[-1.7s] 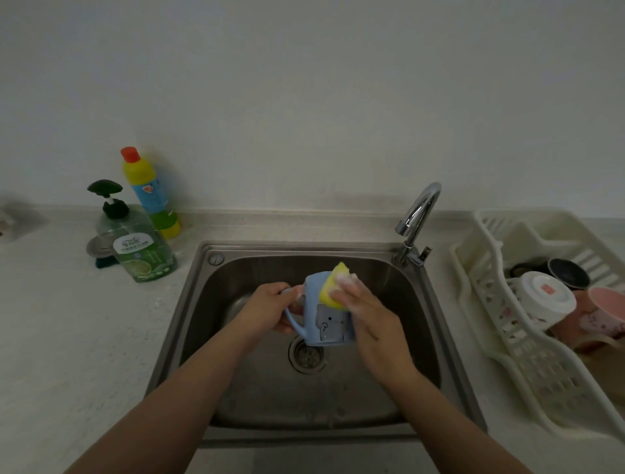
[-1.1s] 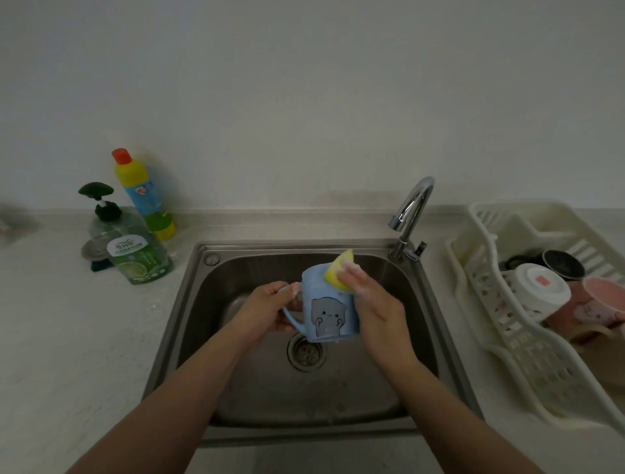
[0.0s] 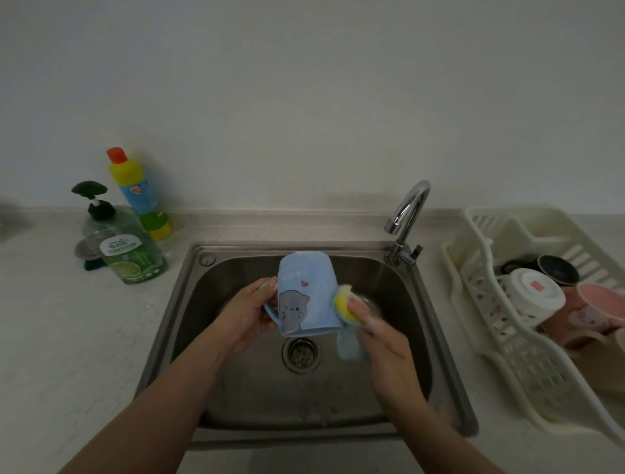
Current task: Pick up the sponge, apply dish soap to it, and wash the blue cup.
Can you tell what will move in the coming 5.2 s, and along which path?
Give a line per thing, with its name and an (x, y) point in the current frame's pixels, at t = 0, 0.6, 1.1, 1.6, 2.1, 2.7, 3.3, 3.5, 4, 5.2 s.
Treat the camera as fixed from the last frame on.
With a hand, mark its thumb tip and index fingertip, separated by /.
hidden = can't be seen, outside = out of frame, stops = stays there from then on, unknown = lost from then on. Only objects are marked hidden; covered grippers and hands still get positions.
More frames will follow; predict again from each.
blue cup: (308, 294) (316, 304) (310, 308) (318, 304) (315, 298) (312, 307) (334, 309) (338, 296) (329, 303) (309, 303)
yellow sponge: (346, 306) (315, 335) (327, 296) (333, 277) (316, 318) (329, 306) (377, 342) (374, 335) (354, 283) (311, 323)
left hand: (276, 280)/(291, 288) (291, 287)/(287, 302) (277, 287)/(285, 299) (285, 283)/(294, 293) (289, 279)/(289, 295) (289, 285)/(286, 299) (327, 301)/(318, 282) (305, 284)/(308, 301) (302, 285)/(308, 296) (285, 300)/(294, 305)
right hand: (355, 323)/(333, 306) (327, 352)/(308, 337) (337, 327)/(320, 303) (343, 300)/(329, 279) (334, 342)/(312, 320) (345, 325)/(325, 306) (360, 302)/(354, 298) (374, 283)/(361, 282) (361, 317)/(351, 281) (329, 355)/(308, 329)

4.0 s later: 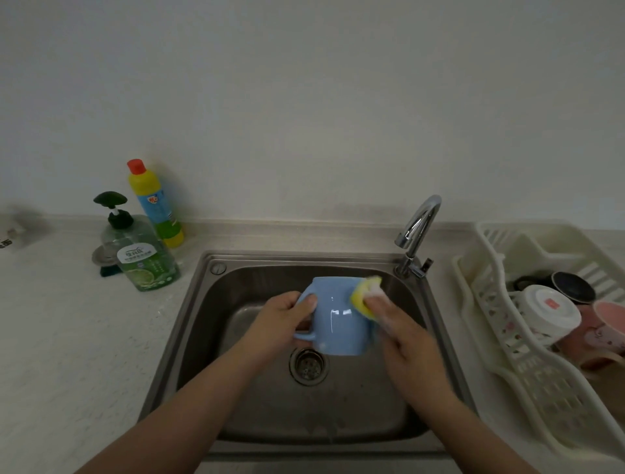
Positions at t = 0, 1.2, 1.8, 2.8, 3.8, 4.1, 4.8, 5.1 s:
blue cup: (339, 316) (319, 315) (316, 310) (310, 307) (306, 315) (308, 312) (317, 309) (312, 305)
yellow sponge: (365, 297) (321, 335) (336, 328) (332, 325) (317, 295) (332, 301) (342, 289) (326, 314)
left hand: (313, 297)/(318, 308) (296, 311)/(304, 316) (295, 299)/(301, 321) (285, 293)/(297, 301) (287, 297)/(292, 306) (289, 295)/(294, 304) (289, 298)/(280, 322) (298, 297)/(302, 306)
right hand: (372, 331)/(362, 295) (339, 368)/(318, 341) (356, 356)/(338, 327) (353, 351)/(333, 323) (331, 324)/(318, 291) (342, 328)/(329, 299) (348, 315)/(339, 284) (341, 350)/(324, 308)

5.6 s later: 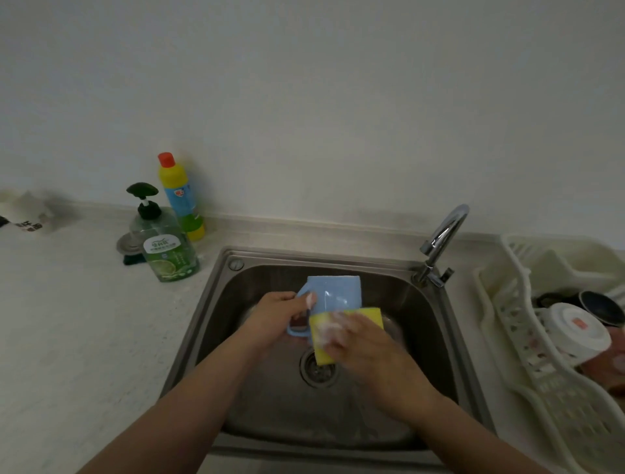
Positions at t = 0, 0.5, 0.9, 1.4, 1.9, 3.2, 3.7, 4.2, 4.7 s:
blue cup: (333, 303) (344, 313) (348, 302) (338, 317) (338, 309) (337, 298) (335, 310) (328, 329) (340, 310)
yellow sponge: (337, 332) (362, 282) (374, 282) (342, 315) (368, 318) (378, 315) (337, 305) (329, 303) (374, 320)
left hand: (317, 296)/(314, 312) (321, 299)/(324, 304) (329, 294)/(334, 298) (326, 304)/(327, 311) (314, 301)/(322, 304) (313, 292)/(322, 292) (323, 293)/(322, 312) (315, 299)/(319, 315) (325, 299)/(324, 302)
right hand: (343, 362)/(320, 335) (376, 309)/(370, 275) (378, 311)/(377, 280) (355, 354)/(341, 315) (374, 350)/(368, 319) (381, 337)/(370, 308) (347, 340)/(331, 303) (348, 329)/(329, 298) (382, 350)/(370, 321)

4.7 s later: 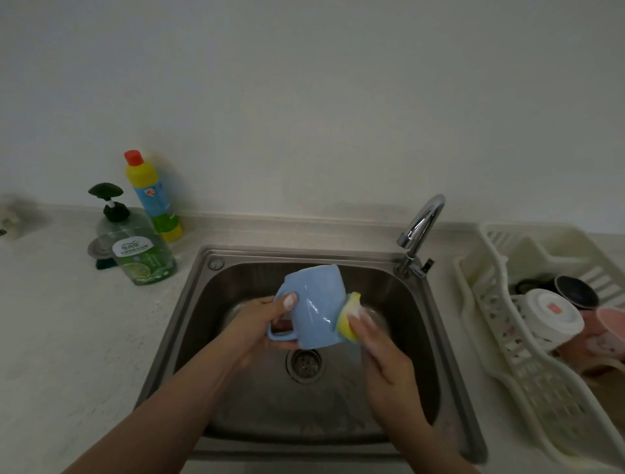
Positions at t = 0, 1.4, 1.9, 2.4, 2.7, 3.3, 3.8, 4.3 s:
blue cup: (316, 307) (316, 300) (310, 310) (299, 319) (298, 326) (333, 320) (343, 318) (343, 322)
yellow sponge: (349, 317) (320, 296) (320, 285) (293, 312) (291, 306) (336, 293) (365, 318) (346, 298)
left hand: (299, 297)/(301, 299) (313, 326)/(312, 310) (306, 333)/(301, 326) (290, 339)/(290, 317) (290, 345)/(290, 318) (326, 340)/(325, 319) (339, 342)/(332, 309) (340, 339)/(338, 323)
right hand: (357, 346)/(344, 318) (340, 322)/(320, 299) (335, 304)/(319, 275) (307, 324)/(292, 304) (296, 325)/(289, 302) (345, 305)/(330, 287) (377, 324)/(359, 307) (357, 311)/(341, 296)

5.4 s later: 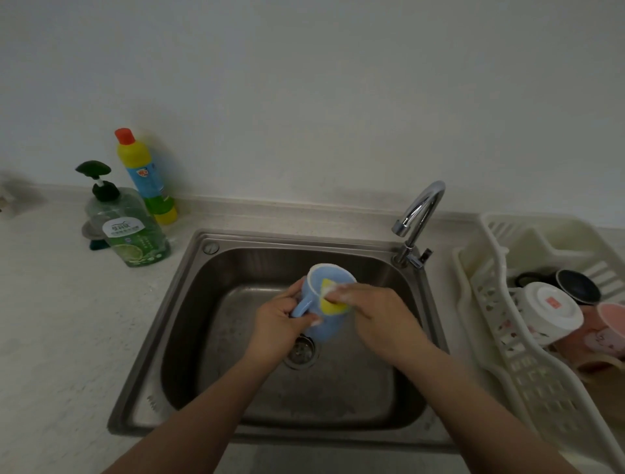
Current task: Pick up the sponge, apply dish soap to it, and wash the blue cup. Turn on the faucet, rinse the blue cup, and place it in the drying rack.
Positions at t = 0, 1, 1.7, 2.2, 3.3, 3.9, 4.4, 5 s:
blue cup: (326, 301) (328, 305) (314, 304) (311, 292) (307, 285) (371, 278) (374, 273) (364, 276)
yellow sponge: (332, 297) (332, 296) (323, 300) (314, 269) (301, 226) stops
left hand: (319, 319)/(317, 298) (321, 322)/(319, 304) (306, 320)/(303, 303) (299, 306)/(299, 289) (298, 295)/(297, 283) (359, 291)/(360, 282) (363, 289)/(364, 281) (355, 288)/(355, 272)
right hand: (351, 307)/(329, 292) (346, 301)/(329, 289) (342, 306)/(320, 293) (326, 278)/(311, 265) (337, 272)/(332, 251) (420, 269)/(420, 250) (402, 257)/(398, 248) (372, 275)/(365, 265)

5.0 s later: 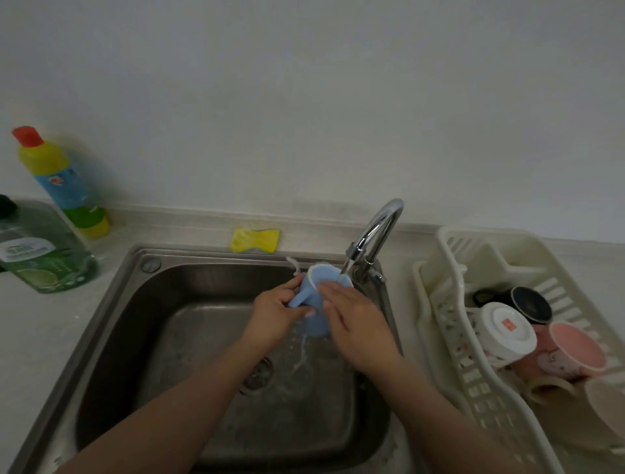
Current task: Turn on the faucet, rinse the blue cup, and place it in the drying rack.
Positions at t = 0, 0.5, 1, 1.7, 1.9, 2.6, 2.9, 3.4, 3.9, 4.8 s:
blue cup: (319, 299) (336, 301) (337, 296) (321, 301) (320, 292) (335, 301) (329, 299) (319, 292) (320, 298) (323, 299)
left hand: (309, 312)/(310, 294) (330, 312)/(330, 295) (332, 302)/(332, 299) (309, 310)/(301, 310) (309, 305)/(311, 297) (325, 304)/(320, 307) (316, 304)/(310, 307) (312, 299)/(307, 298) (304, 304)/(297, 306) (310, 304)/(309, 300)
right hand: (325, 304)/(320, 289) (352, 287)/(347, 280) (348, 291)/(340, 282) (344, 289)/(333, 284) (325, 294)/(319, 283) (344, 295)/(341, 285) (347, 292)/(338, 288) (320, 288)/(317, 272) (347, 292)/(339, 285) (334, 298)/(328, 289)

